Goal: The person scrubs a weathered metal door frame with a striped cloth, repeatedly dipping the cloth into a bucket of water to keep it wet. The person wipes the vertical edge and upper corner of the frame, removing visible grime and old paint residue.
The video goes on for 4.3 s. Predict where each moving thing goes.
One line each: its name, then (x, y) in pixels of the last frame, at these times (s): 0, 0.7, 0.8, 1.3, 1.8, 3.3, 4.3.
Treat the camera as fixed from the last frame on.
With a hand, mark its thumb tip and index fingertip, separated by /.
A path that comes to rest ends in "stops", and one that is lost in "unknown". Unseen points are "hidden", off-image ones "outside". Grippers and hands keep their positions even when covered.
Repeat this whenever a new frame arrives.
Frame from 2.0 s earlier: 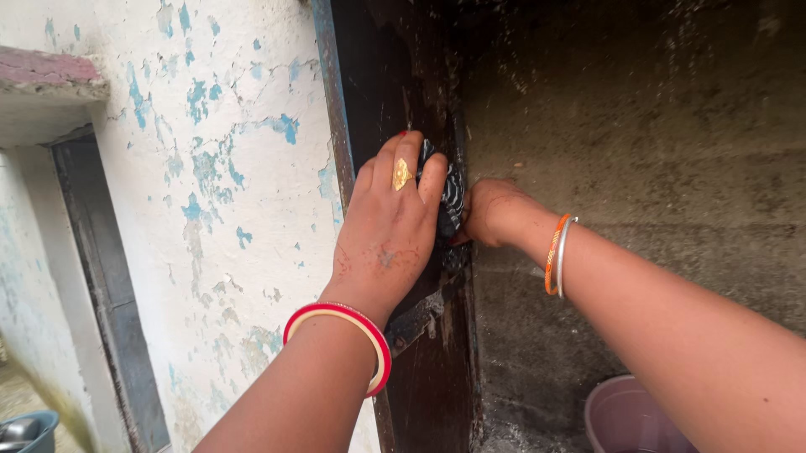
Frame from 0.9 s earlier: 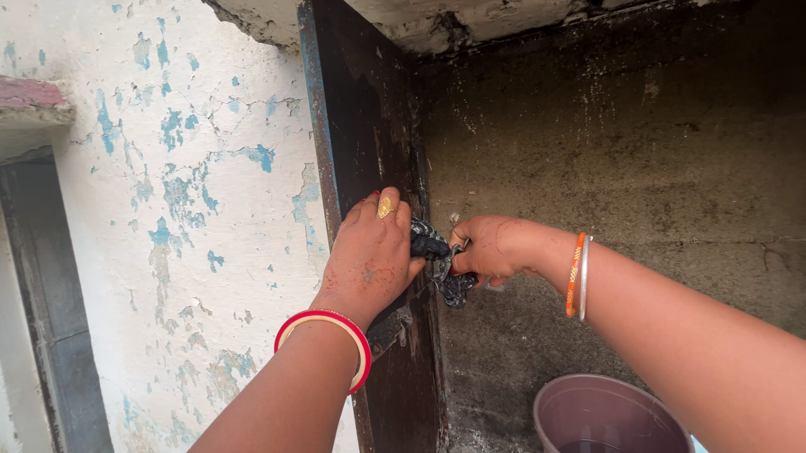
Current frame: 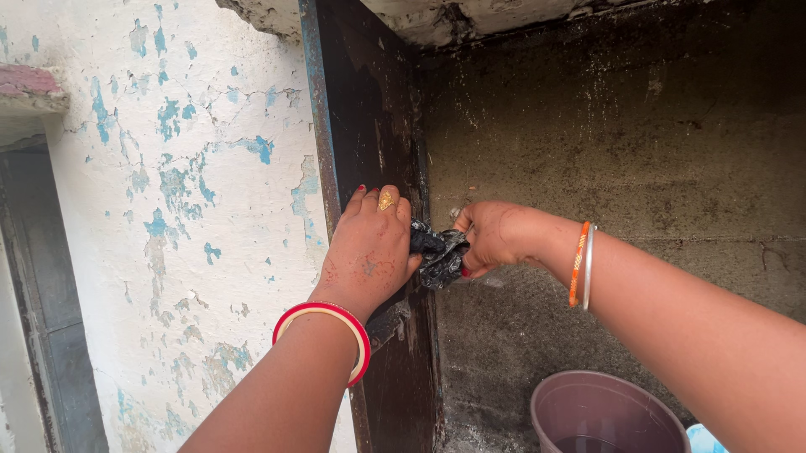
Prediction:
black and white striped cloth: (424, 240) (423, 244) (424, 244) (425, 214) (402, 192) (295, 55) (282, 43)
dark crumpled rag scrap: (445, 262) (457, 283) (467, 313) hidden hidden hidden hidden
dark brown metal door: (380, 258) (380, 253) (380, 256) (378, 252) (383, 254) (380, 228) (369, 222)
left hand: (418, 258)/(392, 209) (417, 263)/(391, 222) (417, 263)/(392, 222) (400, 229)/(394, 186) (391, 216)/(346, 148) (337, 145)/(303, 121) (315, 123)/(304, 132)
right hand: (461, 266)/(458, 246) (481, 295)/(489, 283) (481, 306)/(469, 286) (427, 173)/(404, 189) (403, 179)/(413, 177) (302, 68)/(294, 39) (297, 48)/(283, 19)

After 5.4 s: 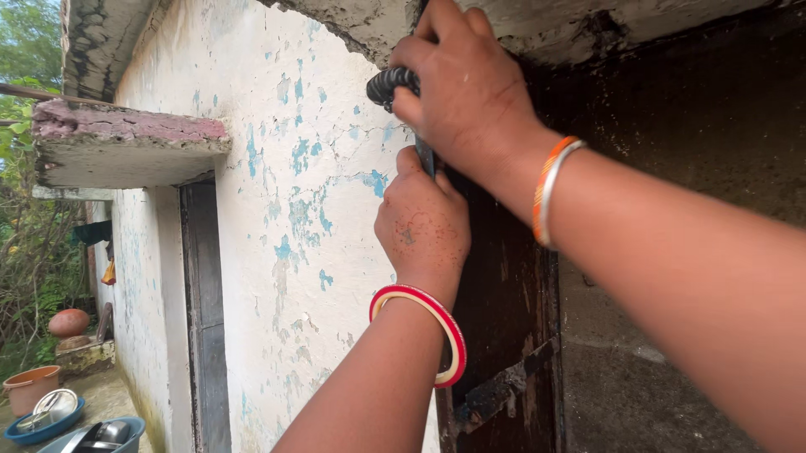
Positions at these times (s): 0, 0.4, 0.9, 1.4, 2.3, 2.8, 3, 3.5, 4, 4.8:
black and white striped cloth: (394, 84) (413, 107) (471, 140) (428, 189) (455, 236) (501, 316) (504, 347) (533, 339) (566, 262) (524, 216)
dark brown metal door: (497, 277) (506, 282) (531, 277) (516, 294) (533, 337) (535, 325) (545, 329) (558, 326) (574, 342) (556, 319)
left hand: (441, 176)/(420, 167) (456, 188)/(356, 129) (511, 140)/(414, 98) (442, 191)/(405, 186) (491, 250)/(411, 216) (519, 337)/(466, 297) (538, 359)/(460, 340) (528, 386)/(500, 320) (636, 291)/(527, 233) (544, 236)/(513, 184)
right hand: (403, 97)/(404, 68) (428, 117)/(430, 92) (459, 14)/outside (487, 92)/(468, 60) (472, 356)/(486, 285) (449, 417)/(501, 319) (477, 431)/(502, 327) (474, 431)/(510, 330) (487, 444)/(510, 347) (475, 444)/(526, 334)

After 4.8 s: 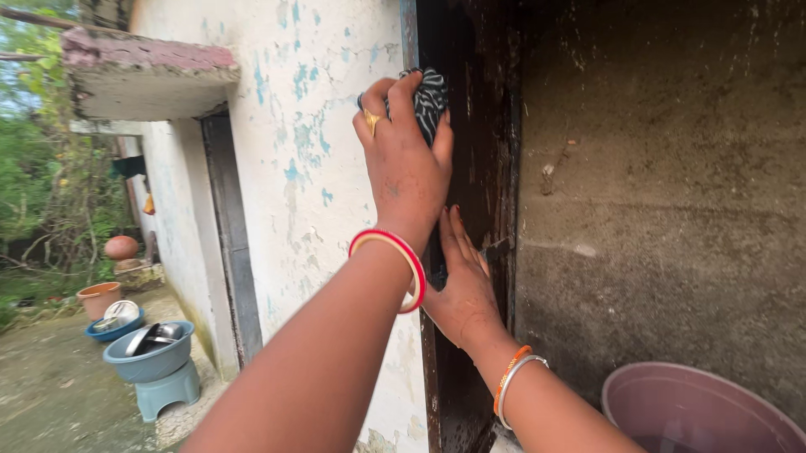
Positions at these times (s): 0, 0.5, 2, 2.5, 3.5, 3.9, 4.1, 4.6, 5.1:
black and white striped cloth: (426, 103) (419, 127) (425, 169) (425, 177) (423, 166) (427, 213) (424, 164) (430, 201) (422, 167)
dark brown metal door: (471, 195) (466, 211) (468, 220) (466, 214) (464, 216) (463, 223) (464, 214) (469, 238) (467, 228)
left hand: (444, 120)/(414, 76) (435, 144)/(407, 106) (441, 187)/(421, 149) (440, 204)/(419, 163) (438, 192)/(416, 149) (439, 233)/(422, 191) (438, 190)/(418, 148) (444, 217)/(421, 182) (443, 174)/(408, 146)
right hand: (404, 280)/(450, 208) (408, 278)/(434, 218) (452, 260)/(446, 259) (444, 256)/(447, 256) (447, 258)/(448, 258) (442, 261)/(446, 258) (441, 259)/(445, 257) (449, 259)/(452, 258) (448, 260)/(448, 261)

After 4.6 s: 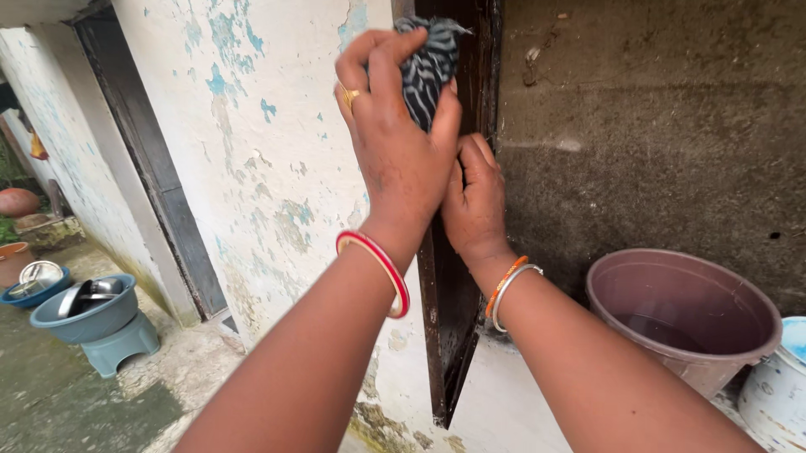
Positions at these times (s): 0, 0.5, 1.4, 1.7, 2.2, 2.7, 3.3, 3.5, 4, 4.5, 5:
black and white striped cloth: (428, 69) (414, 18) (429, 55) (412, 51) (416, 21) (411, 48) stops
dark brown metal door: (466, 126) (463, 114) (460, 114) (458, 117) (469, 111) (459, 123) (464, 108) stops
left hand: (444, 92)/(418, 37) (440, 31)/outside (439, 86)/(423, 31) (427, 79)/(403, 33) (444, 44)/outside (417, 102)/(390, 12) (423, 92)/(395, 8) (418, 98)/(389, 11) (420, 100)/(389, 12) (422, 97)/(389, 12) (424, 93)/(391, 10)
right hand: (444, 154)/(446, 154) (441, 156)/(440, 158) (436, 154)/(441, 156) (435, 156)/(441, 160) (434, 154)/(442, 156) (439, 162)/(440, 159) (439, 125)/(432, 84) (435, 139)/(426, 104) (432, 134)/(429, 94) (435, 146)/(434, 86) (436, 141)/(434, 94)

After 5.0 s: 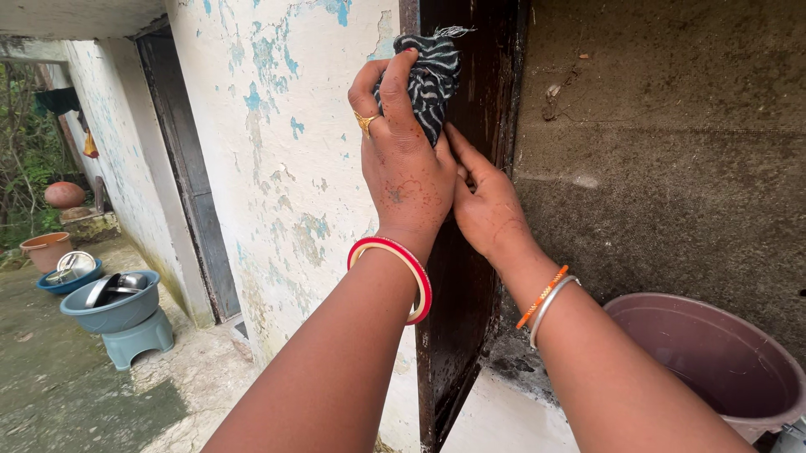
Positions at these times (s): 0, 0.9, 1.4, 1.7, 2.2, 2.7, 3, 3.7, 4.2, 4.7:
black and white striped cloth: (429, 82) (434, 67) (466, 63) (448, 104) (461, 117) (443, 127) (464, 122) (439, 100) (436, 104) (438, 93)
dark brown metal door: (479, 138) (470, 140) (463, 160) (459, 141) (456, 144) (455, 149) (454, 150) (441, 140) (432, 138) (429, 133)
left hand: (436, 126)/(407, 51) (448, 110)/(408, 53) (427, 133)/(345, 67) (430, 103)/(397, 92) (420, 113)/(402, 112) (417, 114)/(403, 111) (420, 114)/(403, 115) (415, 119)/(401, 113) (412, 118)/(397, 108) (411, 122)/(395, 108)
right hand: (447, 171)/(449, 126) (420, 97)/(454, 56) (503, 68)/(513, 31) (456, 109)/(455, 98) (447, 128)/(466, 114) (427, 128)/(441, 97) (456, 124)/(476, 115) (422, 104)/(427, 79) (419, 109)/(425, 84) (420, 94)/(421, 67)

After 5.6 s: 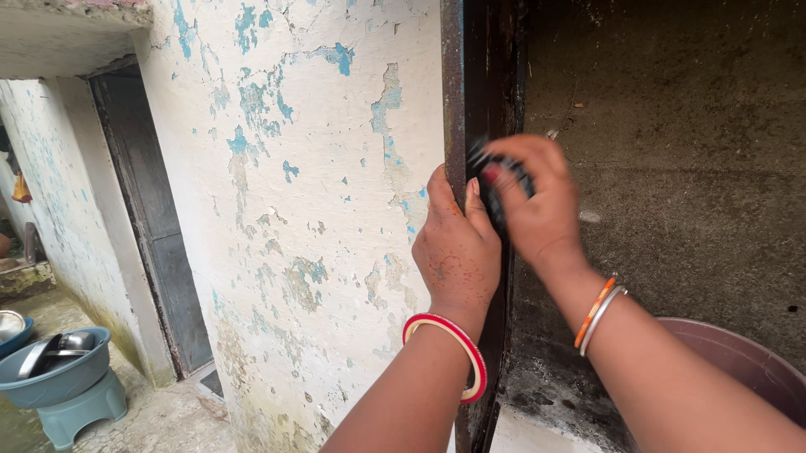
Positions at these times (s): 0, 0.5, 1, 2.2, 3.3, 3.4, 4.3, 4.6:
black and white striped cloth: (499, 175) (457, 97) (458, 118) (450, 127) (481, 12) (473, 19) outside (454, 60)
dark brown metal door: (486, 189) (481, 200) (485, 197) (486, 194) (492, 190) (493, 187) (500, 165) (503, 177)
left hand: (472, 189)/(448, 165) (465, 215)/(436, 172) (470, 215)/(444, 176) (472, 217)/(444, 174) (476, 217)/(448, 175) (475, 216)/(448, 177) (476, 145)/(448, 82) (477, 150)/(447, 88)
right hand: (494, 165)/(498, 146) (448, 122)/(448, 96) (454, 146)/(452, 122) (471, 138)/(454, 114) (479, 33)/(482, 1) (474, 29)/(478, 0) outside (460, 72)/(446, 49)

